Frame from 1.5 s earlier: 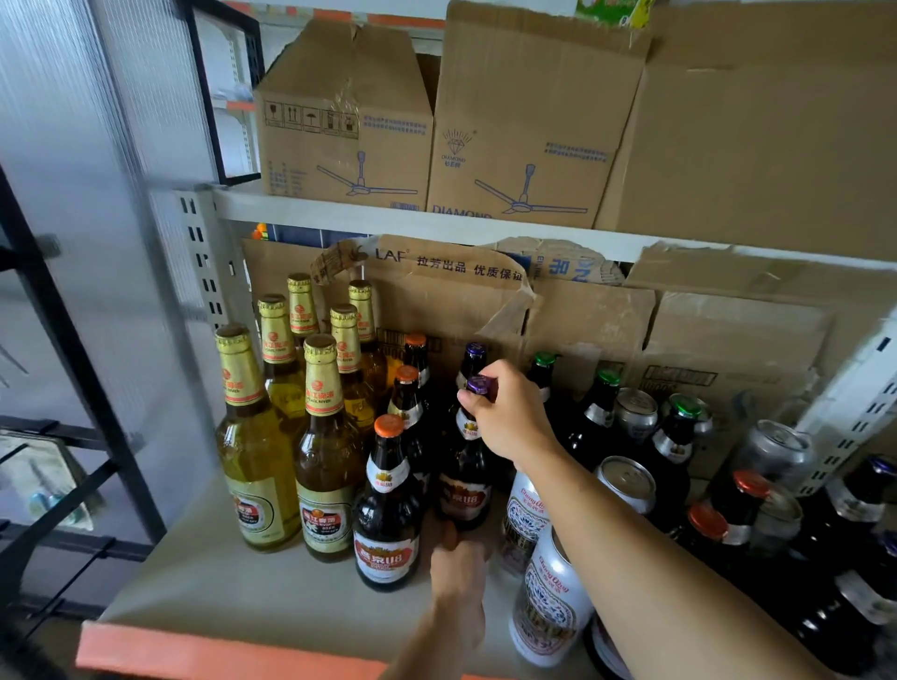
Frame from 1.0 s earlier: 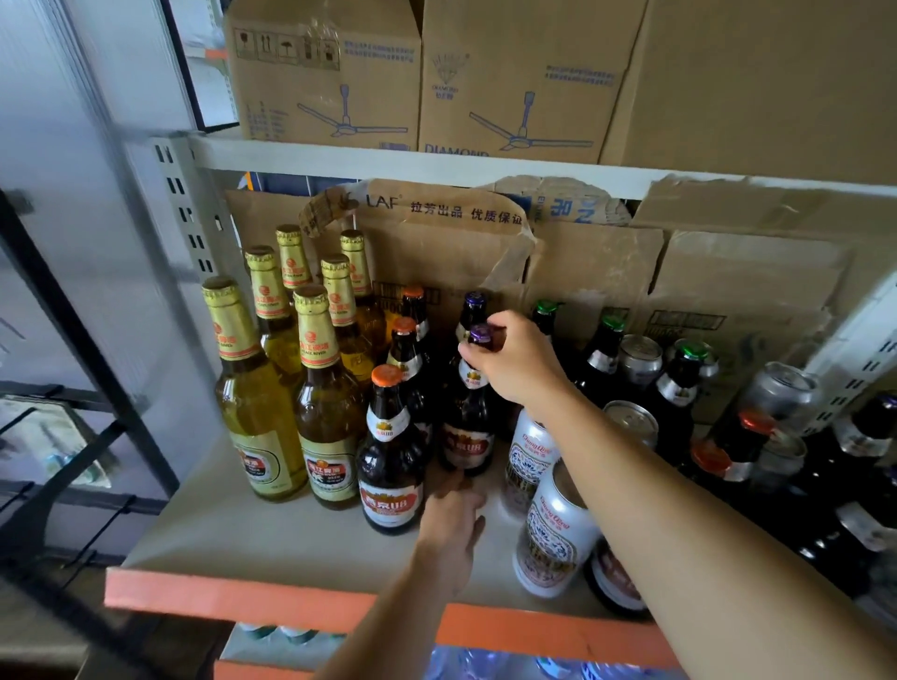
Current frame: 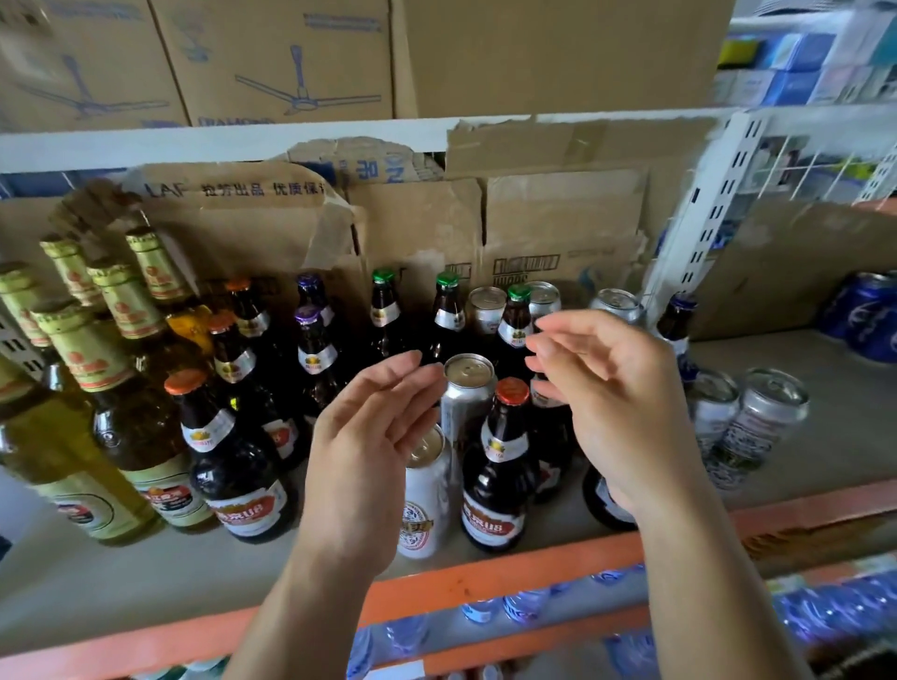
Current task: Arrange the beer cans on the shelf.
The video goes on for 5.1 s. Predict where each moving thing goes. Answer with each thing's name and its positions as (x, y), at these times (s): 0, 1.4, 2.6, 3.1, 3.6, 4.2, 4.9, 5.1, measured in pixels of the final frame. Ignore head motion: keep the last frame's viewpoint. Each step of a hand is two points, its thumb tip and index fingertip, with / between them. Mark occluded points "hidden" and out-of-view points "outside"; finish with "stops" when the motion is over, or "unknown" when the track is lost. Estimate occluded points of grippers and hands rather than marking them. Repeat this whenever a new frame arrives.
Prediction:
dark beer bottle with blue-purple cap: (614, 494) (645, 463) (626, 477) (564, 587) (325, 577) (303, 502) (318, 458) (323, 452)
left hand: (401, 386)/(431, 364) (597, 523)/(609, 513) (565, 558)/(574, 541) unknown
right hand: (538, 343)/(528, 324) (643, 388)/(655, 369) (621, 409)/(643, 404) (524, 433)/(572, 433) (249, 423)/(279, 424) (266, 371)/(279, 383) (288, 358)/(289, 350) (287, 363)/(292, 352)

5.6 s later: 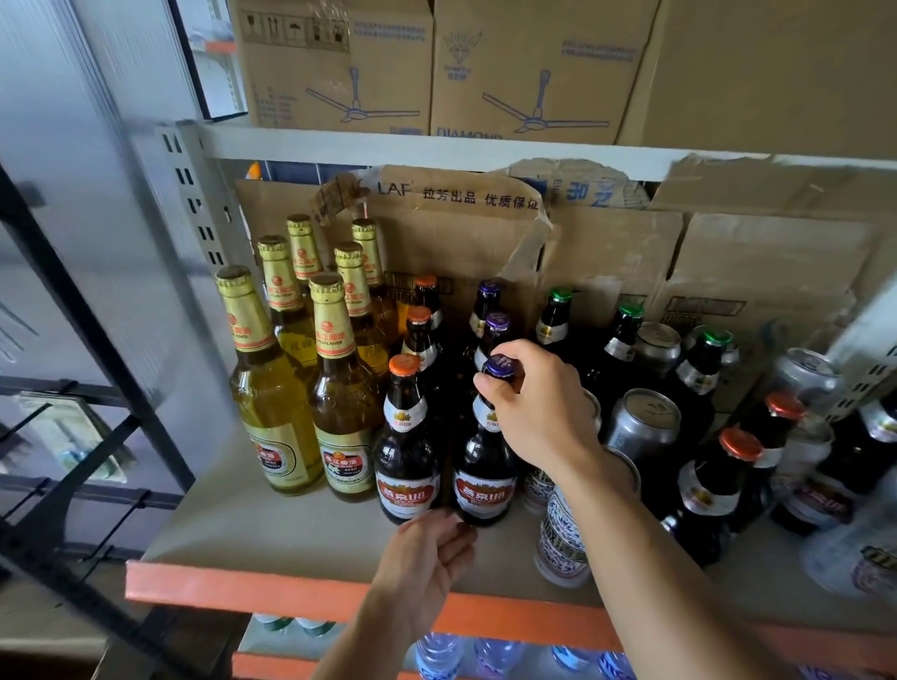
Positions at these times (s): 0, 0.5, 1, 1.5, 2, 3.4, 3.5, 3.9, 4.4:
silver-white beer can: (566, 533) (566, 533) (566, 533) (566, 533) (566, 533) (581, 513) (577, 512) (549, 520) (380, 503)
left hand: (457, 519)/(470, 511) (454, 524)/(461, 511) (458, 524)/(462, 516) (475, 541)/(484, 527) (519, 548)/(530, 544) (567, 603)/(586, 605) (558, 596)/(574, 601) (499, 593)/(521, 604) (311, 570)/(329, 570)
right hand: (480, 370)/(488, 362) (466, 382)/(503, 334) (461, 403)/(475, 382) (476, 385)/(498, 360) (603, 430)/(601, 394) (580, 504)/(618, 430) (566, 499)/(608, 433) (566, 490)/(576, 470) (372, 491)/(387, 443)

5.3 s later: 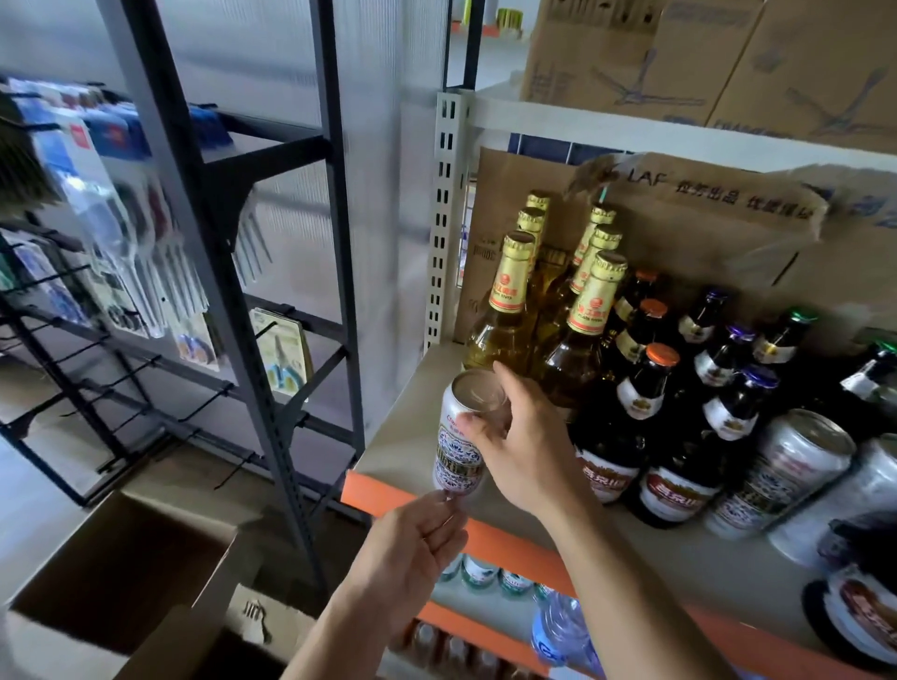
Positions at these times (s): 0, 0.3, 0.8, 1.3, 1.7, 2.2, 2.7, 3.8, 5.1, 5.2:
silver-white beer can: (778, 474) (778, 474) (778, 474) (767, 474) (781, 487) (739, 512) (614, 491) (540, 465) stops
left hand: (450, 503)/(466, 493) (497, 521)/(521, 517) (717, 569)/(739, 577) (715, 548)/(728, 552) (707, 562)/(722, 566) (646, 563)/(670, 570) (539, 549)/(562, 548) (565, 551)/(580, 546) (785, 555)/(793, 558) (789, 555)/(793, 560)
right hand: (458, 411)/(491, 357) (521, 437)/(535, 398) (792, 523)/(791, 497) (790, 445)/(829, 402) (776, 475)/(833, 440) (791, 499)/(798, 458) (651, 479)/(660, 436) (603, 460)/(622, 419) outside outside

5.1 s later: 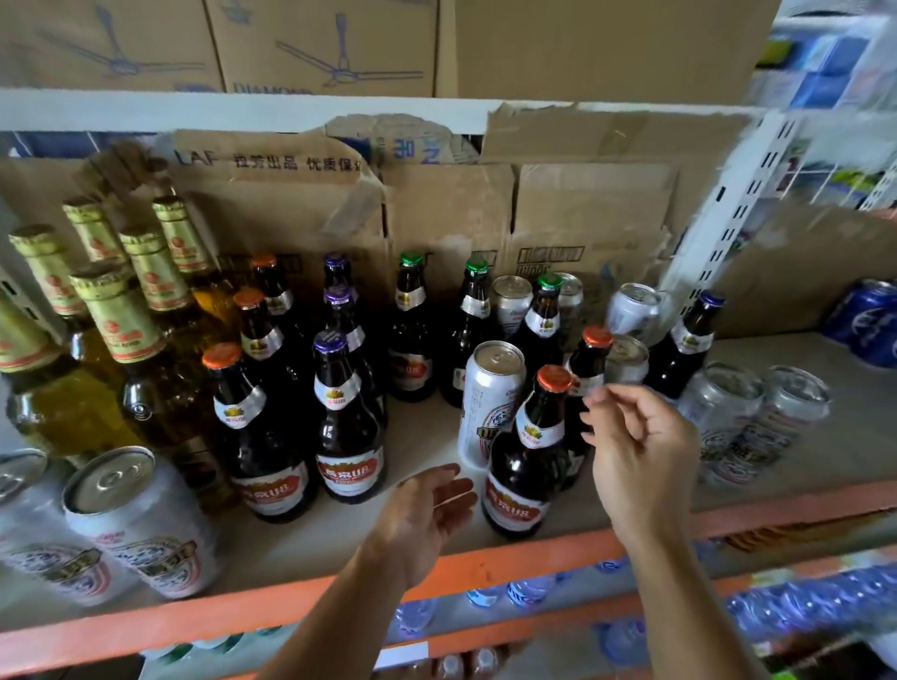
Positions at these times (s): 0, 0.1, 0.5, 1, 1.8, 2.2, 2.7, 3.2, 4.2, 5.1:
silver-white beer can: (489, 404) (489, 404) (489, 404) (490, 402) (431, 424) (384, 462) (315, 499) (259, 514) (239, 522) (289, 513)
left hand: (453, 476)/(465, 474) (458, 474)/(467, 474) (460, 464)/(469, 468) (462, 465)/(473, 468) (406, 489)/(429, 493) (353, 529)/(378, 538) (293, 567)/(324, 568) (247, 577)/(270, 584) (234, 614)/(241, 588) (288, 594)/(306, 580)
right hand: (598, 387)/(584, 391) (593, 363)/(574, 362) (506, 322)/(506, 322) (467, 374)/(470, 330) (404, 347)/(461, 346) (348, 373)/(415, 377) (273, 438)/(333, 407) (195, 467)/(271, 440) (150, 480)/(237, 466) (221, 461)/(290, 458)

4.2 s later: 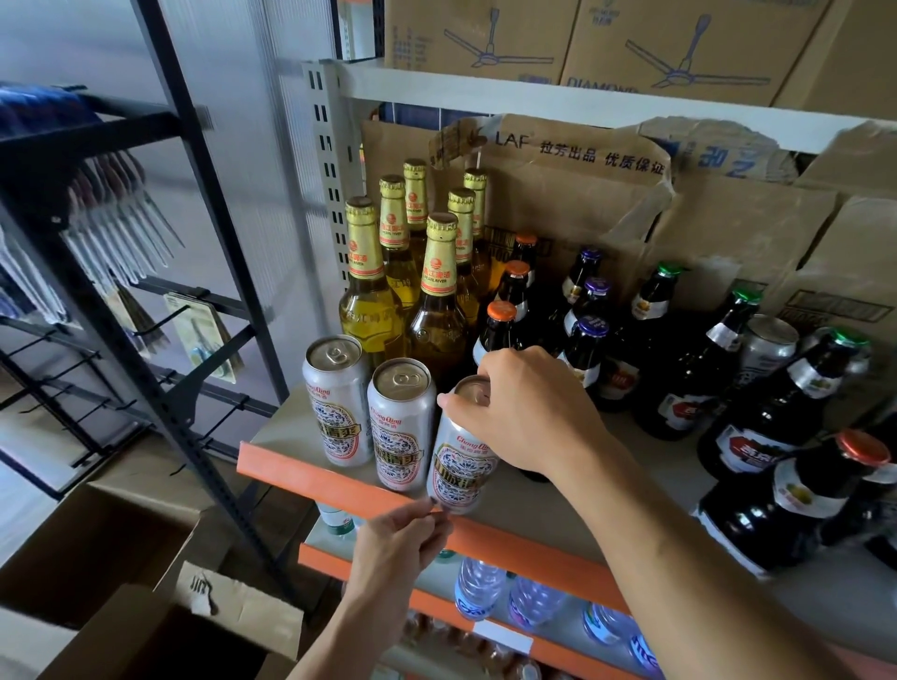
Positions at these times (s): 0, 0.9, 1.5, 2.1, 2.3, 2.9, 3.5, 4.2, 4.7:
silver-white beer can: (464, 451) (506, 462) (510, 453) stops
dark beer bottle with orange cap: (778, 512) (778, 512) (778, 512) (778, 512) (778, 512) (786, 523) (740, 519) (723, 507) (718, 506)
left hand: (430, 522)/(440, 505) (477, 529)/(504, 525) (556, 560)/(581, 563) (671, 571)/(695, 583) (678, 557)/(703, 568) (672, 545)/(691, 553) (662, 542)/(675, 548) (652, 544)/(676, 549) (651, 549)/(670, 554)
right hand: (437, 390)/(501, 405) (482, 397)/(542, 416) (578, 411)/(590, 394) outside (885, 484)/(882, 471) (822, 478)/(833, 472) (807, 448)/(823, 482) (784, 447)/(783, 453) (761, 417)/(755, 410)

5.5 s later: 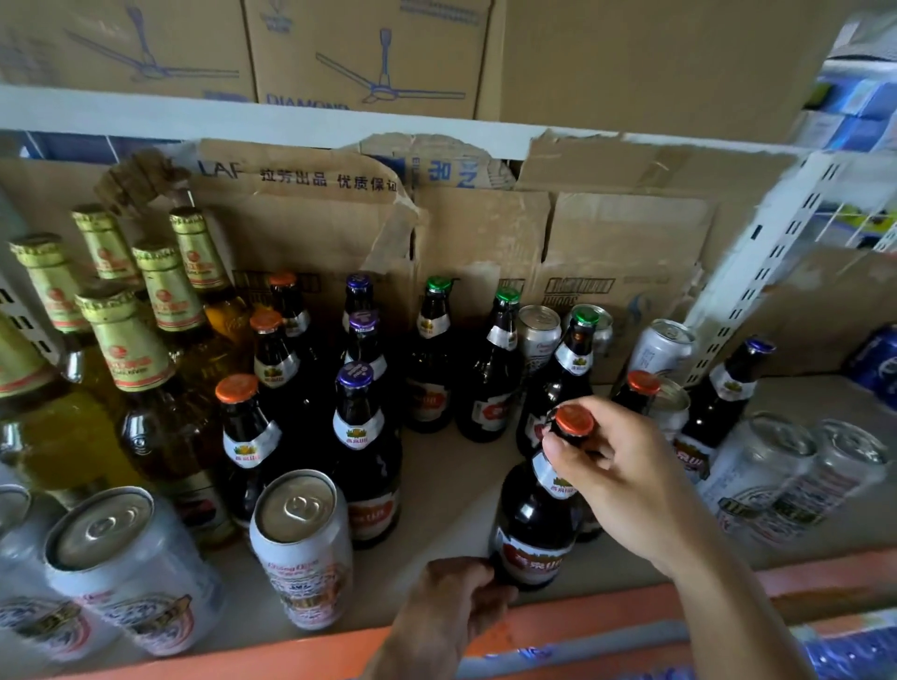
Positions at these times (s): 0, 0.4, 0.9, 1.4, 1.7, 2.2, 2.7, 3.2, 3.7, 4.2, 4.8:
dark beer bottle with orange cap: (540, 508) (540, 509) (540, 509) (540, 509) (540, 510) (622, 514) (688, 491) (673, 492) (660, 508) stops
dark beer bottle with green cap: (493, 372) (493, 372) (493, 372) (493, 372) (493, 372) (493, 372) (493, 372) (493, 372) (493, 372) (494, 372) (486, 416)
left hand: (490, 572)/(502, 577) (466, 511)/(478, 509) (464, 526)/(477, 525) (484, 545)/(499, 549) (488, 546)/(505, 553) (550, 545)/(568, 560) (637, 553)/(648, 552) (555, 533)/(574, 538) (457, 476)/(476, 469) (461, 480)/(476, 467) (462, 507)/(476, 488)
right hand: (544, 438)/(548, 435) (576, 364)/(557, 353) (669, 317)/(662, 315) (611, 424)/(587, 392) (573, 442)/(576, 447) (703, 416)/(667, 403) (767, 407)/(740, 408) (718, 411)/(710, 376) (584, 281)/(579, 270) (506, 314)/(497, 293) (492, 325)/(508, 332)

